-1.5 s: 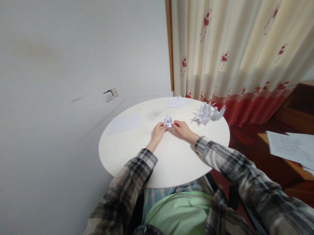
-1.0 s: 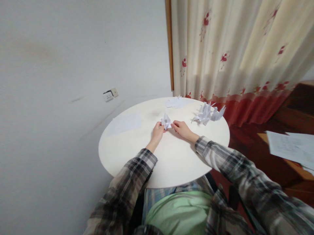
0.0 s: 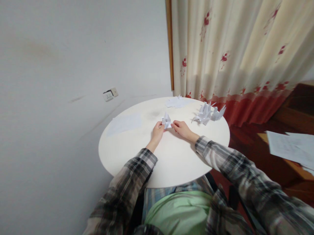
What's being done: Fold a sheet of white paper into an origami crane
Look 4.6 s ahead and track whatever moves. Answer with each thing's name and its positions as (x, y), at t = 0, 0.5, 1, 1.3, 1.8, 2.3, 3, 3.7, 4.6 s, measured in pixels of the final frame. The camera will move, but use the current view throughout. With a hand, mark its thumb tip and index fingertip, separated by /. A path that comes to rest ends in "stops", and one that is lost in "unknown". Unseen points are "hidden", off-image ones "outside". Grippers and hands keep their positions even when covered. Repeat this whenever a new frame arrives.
right hand: (171, 125)/(173, 130) (171, 125)/(174, 130) (171, 125)/(174, 130) (171, 125)/(174, 130) (171, 125)/(174, 130) (171, 125)/(174, 130) (172, 124)/(174, 130) (170, 126)/(171, 122) (171, 124)/(171, 125)

